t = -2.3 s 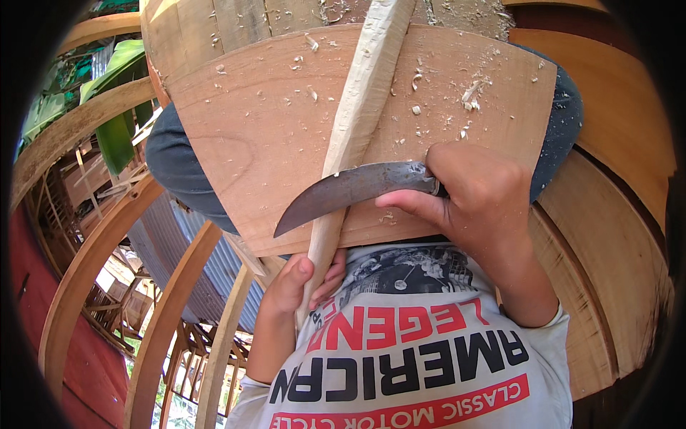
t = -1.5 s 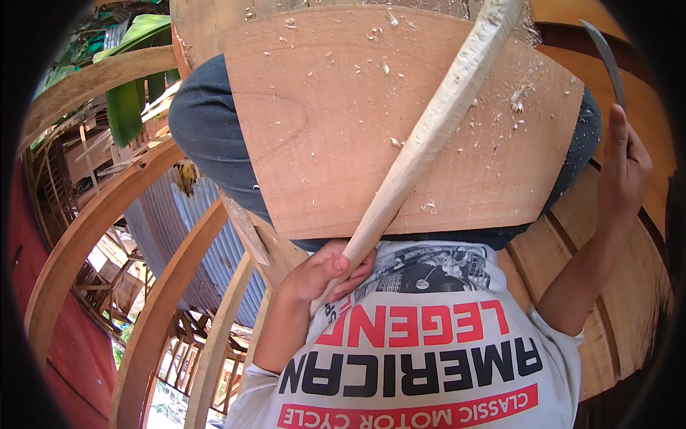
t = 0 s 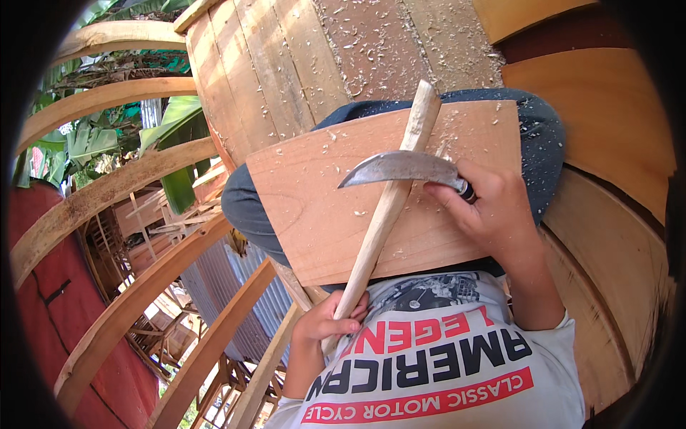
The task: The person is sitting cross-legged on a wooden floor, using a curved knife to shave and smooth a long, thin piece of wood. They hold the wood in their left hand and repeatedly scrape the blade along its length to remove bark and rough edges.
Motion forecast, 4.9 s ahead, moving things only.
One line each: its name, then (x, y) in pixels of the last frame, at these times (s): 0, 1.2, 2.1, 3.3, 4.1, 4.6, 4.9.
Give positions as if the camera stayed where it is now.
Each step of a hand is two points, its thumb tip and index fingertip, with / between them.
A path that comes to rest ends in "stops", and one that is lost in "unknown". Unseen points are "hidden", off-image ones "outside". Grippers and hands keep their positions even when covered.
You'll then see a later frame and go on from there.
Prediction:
curved knife with dark handle: (413, 166) (386, 166) (357, 219) (391, 120) (384, 162) (422, 148) (439, 154)
long pale wooden stick: (389, 204) (368, 112) (357, 111) (353, 104) (374, 108) (406, 108) (421, 114)
left hand: (355, 329)/(352, 317) (359, 287)/(350, 276) (341, 275)/(330, 262) (342, 271)/(340, 248) (353, 286)/(347, 257) (372, 289)/(368, 263) (379, 289)/(379, 264)
right hand: (430, 191)/(451, 186) (403, 204)/(445, 174) (392, 202)/(434, 179) (389, 180)/(435, 158) (406, 172)/(448, 150) (418, 192)/(455, 164) (447, 172)/(478, 156)

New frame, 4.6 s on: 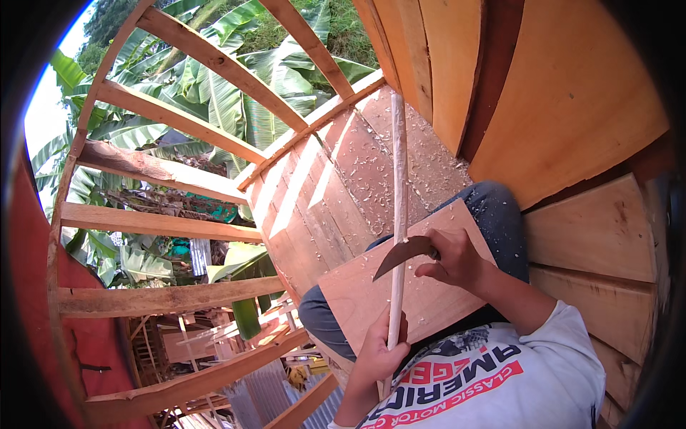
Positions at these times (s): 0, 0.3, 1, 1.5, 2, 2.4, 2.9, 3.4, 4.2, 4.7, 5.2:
curved knife with dark handle: (409, 248) (420, 248) (408, 234) (402, 271) (402, 251) (393, 294) (391, 299) (400, 241) (404, 237) (413, 196) (419, 207)
long pale wooden stick: (400, 231) (410, 231) (391, 214) (398, 218) (391, 229) (395, 233) (389, 238) (392, 254) (396, 223) (402, 234) (401, 239)
right hand: (412, 270)/(432, 250) (425, 255)/(445, 240) (432, 261)/(427, 258) (432, 274)/(428, 266) (431, 278)/(432, 272) (423, 294)/(425, 286) (418, 286)/(421, 280) (425, 283)/(427, 279) (430, 266)/(428, 263) (432, 245)/(432, 251) (434, 254)/(433, 244)

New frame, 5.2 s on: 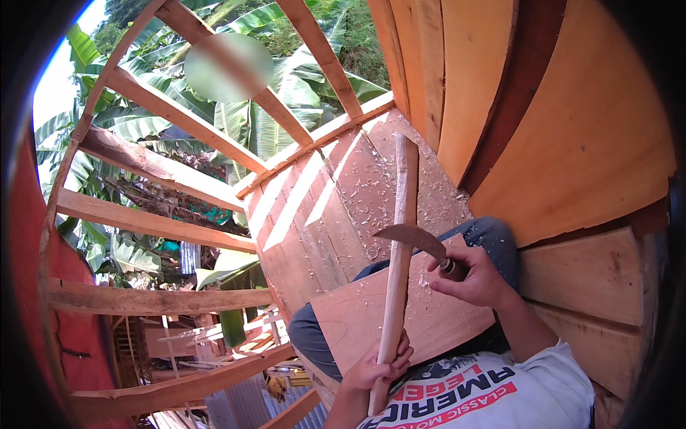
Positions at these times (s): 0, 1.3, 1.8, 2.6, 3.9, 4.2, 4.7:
curved knife with dark handle: (421, 239) (449, 243) (441, 242) (416, 292) (456, 261) (440, 285) (426, 285)
long pale wooden stick: (399, 268) (413, 266) (419, 274) (424, 269) (462, 252) (463, 259) (433, 268)
left hand: (395, 369)/(398, 350) (400, 383)/(413, 360) (403, 377)/(408, 357) (407, 380)/(414, 356) (409, 366)/(414, 342) (414, 362)/(420, 338) (404, 372)/(411, 344)
right hand: (431, 286)/(431, 276) (451, 259)/(467, 257) (440, 266)/(465, 260) (432, 282)/(456, 274) (441, 251)/(459, 254) (447, 249)/(465, 251) (437, 268)/(457, 268)

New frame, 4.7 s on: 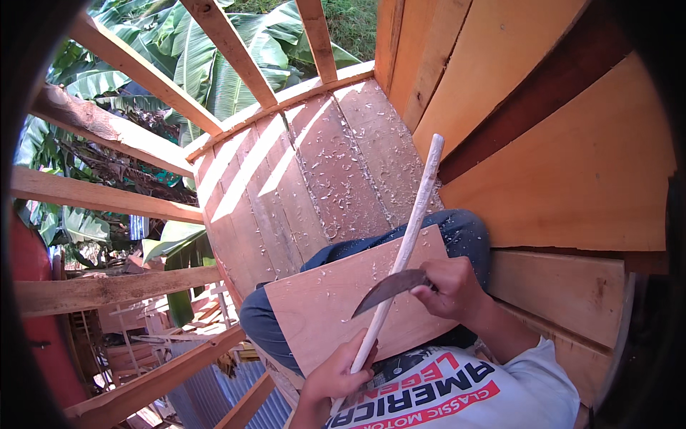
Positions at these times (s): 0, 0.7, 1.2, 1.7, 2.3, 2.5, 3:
curved knife with dark handle: (398, 283) (446, 193) (400, 271) (387, 269) (435, 226) (390, 282) (392, 272)
long pale wooden stick: (402, 261) (386, 253) (376, 244) (362, 246) (377, 278) (362, 269) (360, 262)
left hand: (370, 372)/(376, 341) (376, 376)/(374, 355) (363, 346)/(343, 327) (344, 344)/(324, 330) (350, 361)/(331, 343) (347, 353)/(328, 335) (353, 353)/(333, 333)
right hand: (413, 267)/(432, 266) (446, 230)/(445, 241) (408, 283)/(418, 277) (400, 284)/(419, 274) (446, 244)/(461, 247) (401, 292)/(423, 288) (408, 267)/(431, 266)

